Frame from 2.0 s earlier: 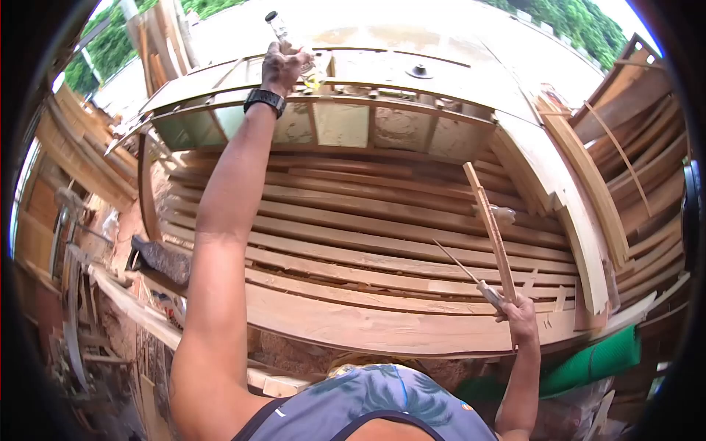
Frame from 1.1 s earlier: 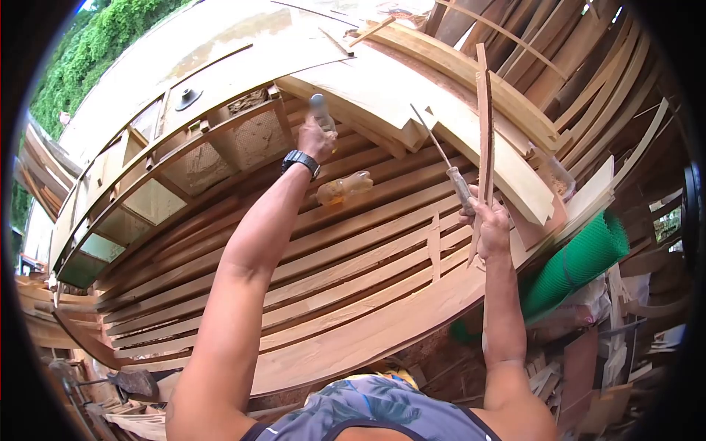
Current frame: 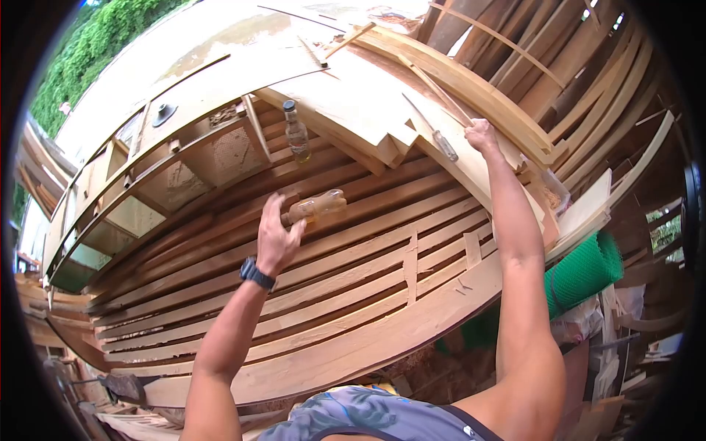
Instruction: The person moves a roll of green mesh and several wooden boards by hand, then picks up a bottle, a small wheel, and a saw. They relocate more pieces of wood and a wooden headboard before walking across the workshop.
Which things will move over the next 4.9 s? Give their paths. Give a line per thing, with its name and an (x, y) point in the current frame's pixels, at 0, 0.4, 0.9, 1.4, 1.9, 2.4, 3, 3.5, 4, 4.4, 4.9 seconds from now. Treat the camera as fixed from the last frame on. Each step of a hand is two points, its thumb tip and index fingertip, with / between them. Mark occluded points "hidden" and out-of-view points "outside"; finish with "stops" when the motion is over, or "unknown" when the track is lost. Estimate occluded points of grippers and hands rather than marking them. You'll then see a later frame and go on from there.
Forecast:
dark wooden mallet: (124, 387) (124, 387) (124, 387) (112, 387) (119, 391) (126, 377) (201, 266) (236, 207) (170, 147) (107, 168) (84, 191)
left hand: (299, 221)/(281, 197) (213, 328)/(201, 319) (172, 386)/(161, 384) (120, 365)/(111, 381) (116, 391)/(116, 389) (130, 391)/(124, 382) (163, 396)/(156, 388) (189, 409)/(178, 401) (209, 409)/(196, 401) (209, 431)/(201, 428) (186, 435)/(181, 432)
right hand: (467, 128)/(467, 129) (437, 94)/(441, 84) (205, 257)/(193, 247) (172, 379)/(166, 379) (115, 358)/(109, 353) (113, 389)/(115, 362) (208, 307)/(184, 253) (248, 243)/(207, 204) (181, 198)/(154, 141) (108, 202)/(98, 162) (78, 232)/(67, 213)

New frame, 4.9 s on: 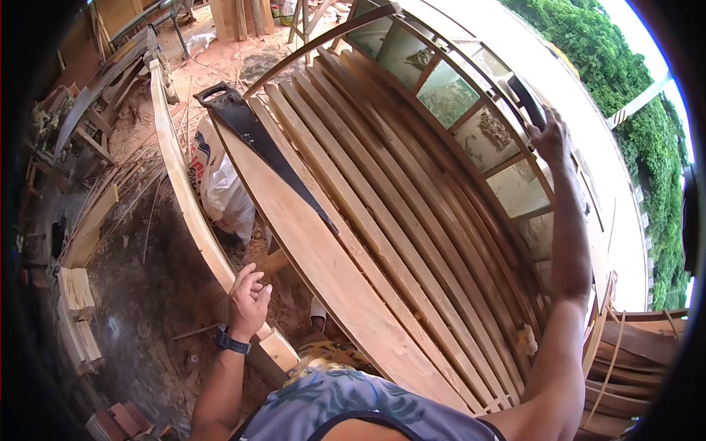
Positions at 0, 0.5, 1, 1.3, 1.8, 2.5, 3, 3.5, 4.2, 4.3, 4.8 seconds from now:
dark wooden mallet: (532, 110) (547, 141) stops
short wooden stick: (393, 137) (375, 118) (409, 127) hidden hidden hidden hidden hidden hidden hidden hidden
thin brown wooden board: (314, 44) (314, 44) (314, 44) (314, 44) (314, 44) (307, 59) (288, 63) (301, 30) (342, 38) stops
left hand: (268, 288)/(262, 275) (227, 278)/(223, 266) (230, 266)/(224, 254) (233, 260)/(226, 249) (215, 281)/(205, 272) (220, 307)/(211, 297) (231, 295)/(221, 284) (233, 295)/(225, 285) (222, 303)/(212, 292) (224, 318)/(215, 311) (283, 405)/(277, 402)
right hand: (524, 126)/(539, 107) (380, 129)/(389, 124) (419, 144)/(424, 142) (373, 93)/(368, 80) (387, 47)/(380, 36) (390, 66)/(390, 60) (295, 52)/(306, 56) outside (348, 48)/(377, 40) (318, 132)/(345, 96) (375, 363)/(385, 337)

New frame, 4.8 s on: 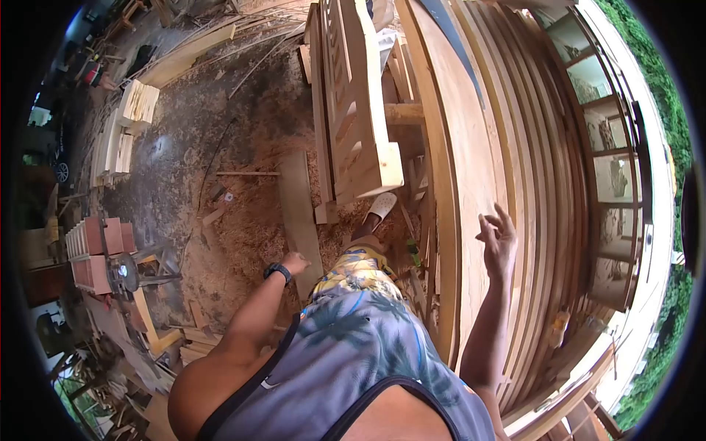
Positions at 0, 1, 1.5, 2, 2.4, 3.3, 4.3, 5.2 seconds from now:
long wide wooden plank: (474, 187) (474, 187) (474, 187) (474, 187) (478, 323) (478, 276) (420, 267) (435, 256)
left hand: (310, 263)/(303, 259) (255, 297)/(250, 294) (210, 187)/(214, 193) (315, 201)/(321, 199) (441, 252)/(438, 246) (499, 233)/(488, 236) (436, 29)/(429, 33) (434, 174)/(426, 177)
right hand: (483, 218)/(495, 205) (367, 196)/(394, 169) (347, 307)/(354, 313) (419, 404)/(424, 409) (450, 422)/(446, 415) (461, 435)/(451, 438) (439, 395)/(431, 393) (436, 394)/(436, 386)

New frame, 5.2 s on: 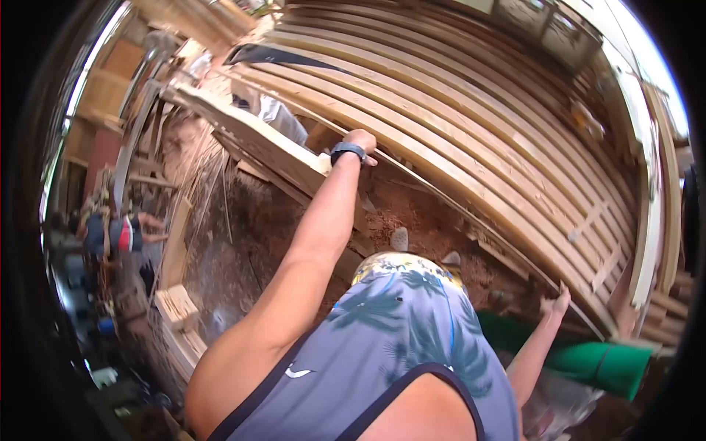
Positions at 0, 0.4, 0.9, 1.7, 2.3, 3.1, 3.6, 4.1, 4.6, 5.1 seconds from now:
long wide wooden plank: (425, 185) (421, 189) (453, 230) (467, 237) (434, 199) (341, 84) (341, 84) (341, 84) (341, 84) hidden
left hand: (370, 142)/(369, 150) (359, 147)/(363, 154) (374, 166)/(376, 168) (387, 176)/(375, 183) (392, 184)/(401, 188) (344, 315)/(348, 324) (394, 356)/(395, 355) (298, 343)/(304, 345) (255, 324)/(261, 325) (236, 294)/(237, 294)
right hand: (562, 280)/(556, 275) (552, 285)/(551, 281) (526, 293)/(524, 288) (513, 324)/(508, 320) (469, 325)/(470, 322) (429, 194)/(428, 176) (293, 202)/(286, 191) (221, 184)/(219, 174) (217, 186)/(215, 171) (289, 171)/(288, 172)

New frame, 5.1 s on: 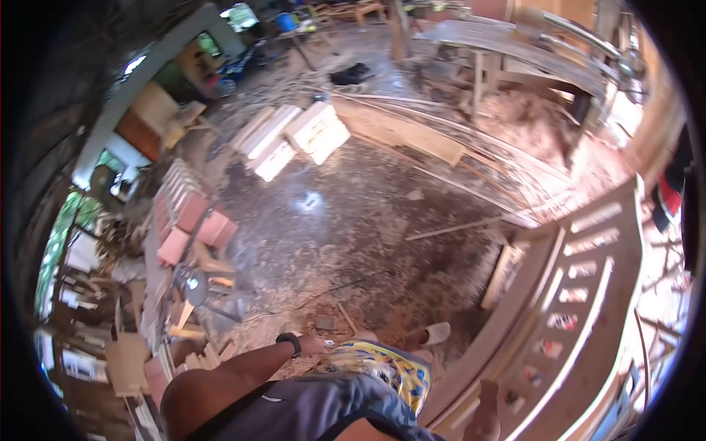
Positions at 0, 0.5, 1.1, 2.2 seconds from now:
left hand: (321, 356)/(322, 352) (336, 330)/(328, 335) (351, 297)/(344, 298) (360, 291)/(351, 293)
right hand: (479, 390)/(479, 383) (487, 367)/(494, 366) (489, 360)/(499, 363) (472, 367)/(486, 366)

